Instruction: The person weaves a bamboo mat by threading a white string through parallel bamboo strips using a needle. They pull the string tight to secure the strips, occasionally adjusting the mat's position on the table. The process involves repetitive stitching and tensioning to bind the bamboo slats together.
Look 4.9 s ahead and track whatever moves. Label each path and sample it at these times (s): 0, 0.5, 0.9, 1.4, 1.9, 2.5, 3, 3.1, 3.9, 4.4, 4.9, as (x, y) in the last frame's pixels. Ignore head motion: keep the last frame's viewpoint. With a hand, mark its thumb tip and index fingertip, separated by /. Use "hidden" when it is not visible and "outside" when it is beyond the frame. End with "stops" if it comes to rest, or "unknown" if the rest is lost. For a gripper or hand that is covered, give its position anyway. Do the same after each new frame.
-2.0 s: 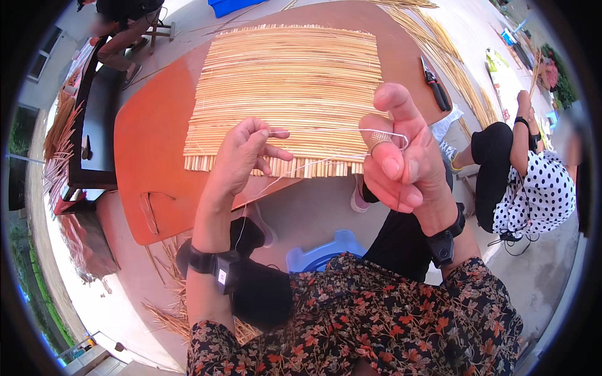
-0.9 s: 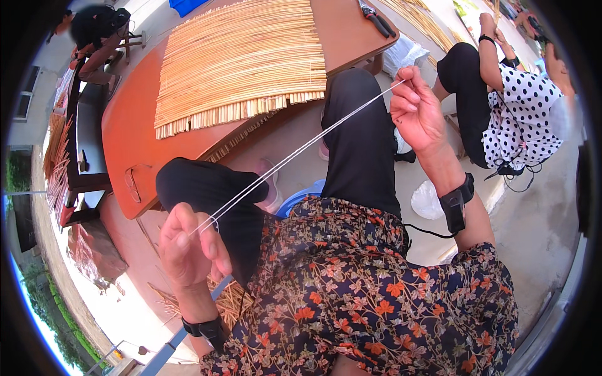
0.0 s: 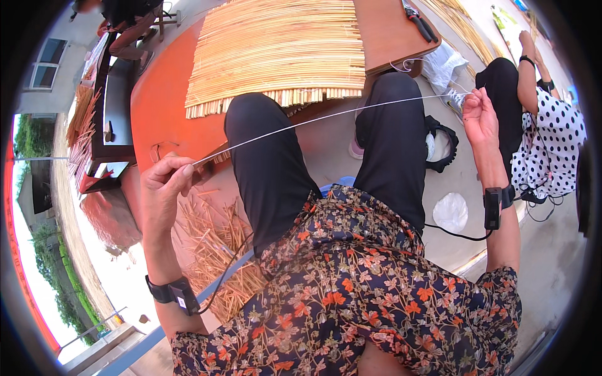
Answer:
white string: (329, 115) (318, 165) (357, 180) (391, 172) (457, 118) (419, 146) (397, 174) (380, 162) (384, 143) (350, 156) (349, 131)
left hand: (190, 167)/(194, 164) (166, 201)/(168, 201) (174, 222)/(175, 226) (178, 116)/(175, 101) (424, 115)/(428, 117) (341, 122)/(338, 128) (277, 199)/(285, 197) (239, 180)/(245, 185) (363, 173)/(362, 168) (297, 151)/(296, 153) (318, 159)/(316, 157)
right hand: (483, 89)/(480, 93) (503, 145)/(501, 147) (494, 135)/(492, 137) (502, 106)/(498, 106) (563, 123)/(559, 123) (518, 124)/(516, 125) (509, 140)/(507, 141) (508, 145)/(507, 147) (424, 174)/(420, 152) (374, 163)/(375, 157) (357, 176)/(349, 149)

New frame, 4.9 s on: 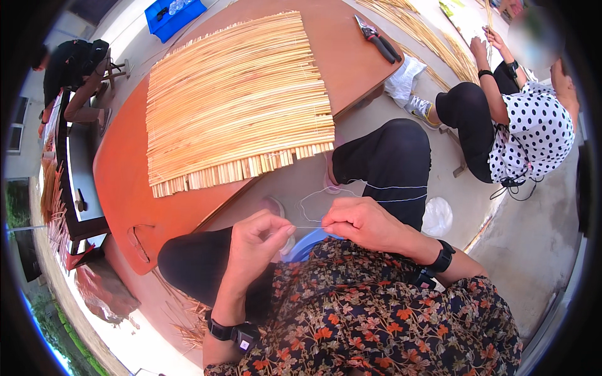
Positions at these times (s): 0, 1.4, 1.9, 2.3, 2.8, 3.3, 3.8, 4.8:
bamboo strip mat: (238, 102) (238, 102) (238, 102) (238, 102) (238, 102) (233, 101) (150, 26) (234, 119)
white string: (315, 196) (318, 199) (296, 185) (311, 179) (312, 190) (317, 193) (314, 203) (321, 195)
left hand: (292, 230)/(290, 228) (302, 222)/(300, 219) (294, 225)/(292, 224) (258, 209)/(250, 202) (247, 184)/(229, 155) (266, 167)/(253, 133) (105, 48)/(97, 50) (222, 197)/(239, 194)
right hand: (331, 235)/(319, 212) (322, 224)/(319, 211) (316, 233)/(317, 232) (323, 235)/(325, 236) (324, 217)/(323, 221) (319, 230)/(320, 234) (315, 232)/(316, 235) (320, 239)/(321, 243)

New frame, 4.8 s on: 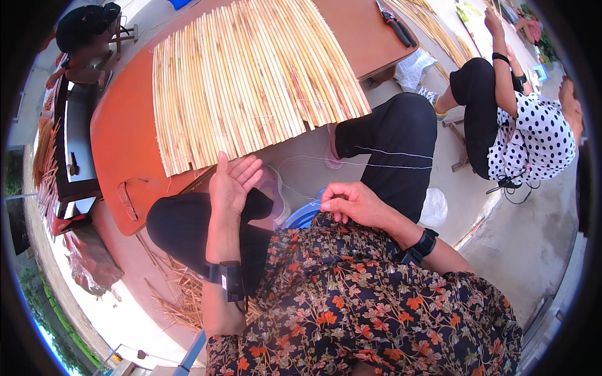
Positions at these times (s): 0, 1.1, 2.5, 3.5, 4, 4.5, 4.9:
white string: (329, 160) (283, 111) (276, 115) (278, 110) (274, 108) (280, 112) (276, 115)
left hand: (225, 154)/(242, 155) (263, 111)/(256, 114) (271, 121)/(272, 120) (270, 109)/(271, 112) (261, 102)/(263, 103) (264, 125)/(260, 121) (272, 116)/(273, 109)
right hand: (324, 205)/(325, 210) (290, 102)/(290, 108) (283, 112)/(284, 116) (287, 110)/(288, 115) (285, 107)/(285, 112) (287, 105)/(288, 111) (280, 112)/(280, 117)

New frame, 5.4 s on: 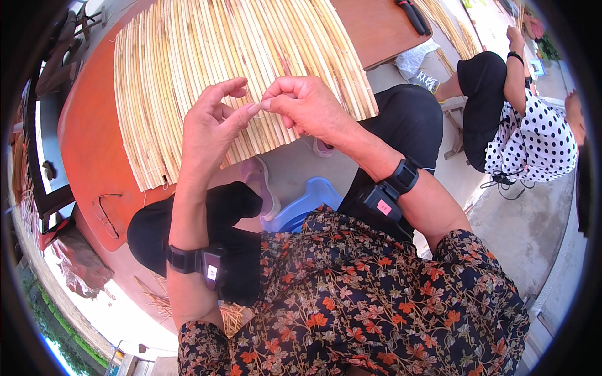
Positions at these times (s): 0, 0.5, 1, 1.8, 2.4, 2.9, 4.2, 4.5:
left hand: (249, 98)/(247, 90) (244, 109)/(238, 110) (247, 109)/(243, 112) (261, 116)/(259, 109) (259, 115)/(257, 109) (260, 113)/(257, 109) stops
right hand: (265, 103)/(265, 109) (269, 100)/(269, 105) (260, 108)/(260, 108) (273, 93)/(273, 98) (272, 101)/(273, 99) (270, 109)/(274, 107) (269, 106)/(265, 103) (268, 109)/(265, 106)

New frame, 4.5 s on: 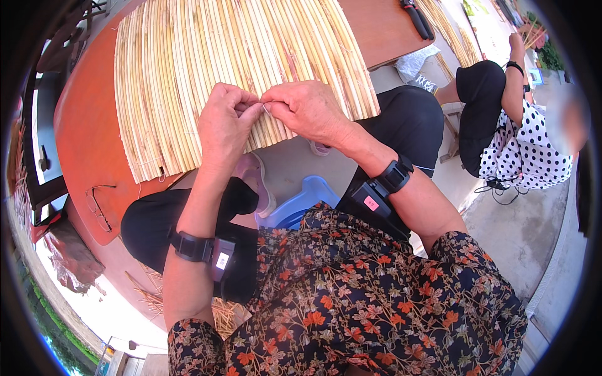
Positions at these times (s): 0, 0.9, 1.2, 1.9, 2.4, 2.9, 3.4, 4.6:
white string: (265, 108) (260, 104) (267, 103) (264, 103) (263, 100) (263, 103) (264, 102) (270, 78)
left hand: (261, 106)/(254, 103) (259, 109)/(258, 104) (264, 109)/(259, 104) (264, 108)/(258, 103) (256, 103)/(253, 104) (255, 107)/(250, 103) (262, 112)/(260, 96) (262, 85)/(262, 82)
right hand: (271, 104)/(267, 101) (275, 87)/(278, 91) (273, 98)/(272, 96) (272, 100)/(270, 96) (274, 92)/(276, 93) (272, 92)/(276, 94) (271, 93)/(276, 95) (280, 84)/(263, 80)

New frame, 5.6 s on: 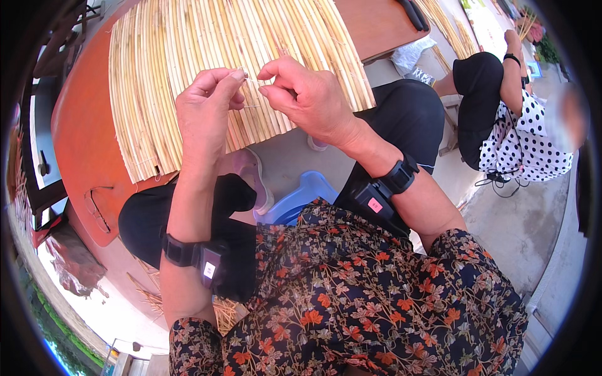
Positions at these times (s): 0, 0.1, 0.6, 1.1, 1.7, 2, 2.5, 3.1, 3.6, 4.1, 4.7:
white string: (252, 81) (256, 81) (264, 86) (263, 85) (260, 83) (266, 88) (254, 90) (257, 93) (261, 85) (252, 97) (244, 103)
left hand: (240, 75)/(245, 76) (242, 77)/(247, 78) (261, 90)/(264, 93) (260, 89)/(262, 91) (258, 89)/(257, 89) (263, 93)/(261, 89) (240, 82)/(245, 81) (240, 75)/(256, 81) (250, 85)/(254, 89) (248, 94)/(249, 100) (234, 101)/(234, 110)
right hand: (268, 88)/(266, 77) (269, 82)/(269, 79) (272, 77)/(272, 76) (269, 85)/(273, 83) (275, 87)/(272, 84) (276, 85)/(275, 82) (267, 95)/(266, 95) (274, 77)/(272, 80) (269, 80)/(267, 84) (257, 96)/(261, 103) (258, 97)/(260, 92)

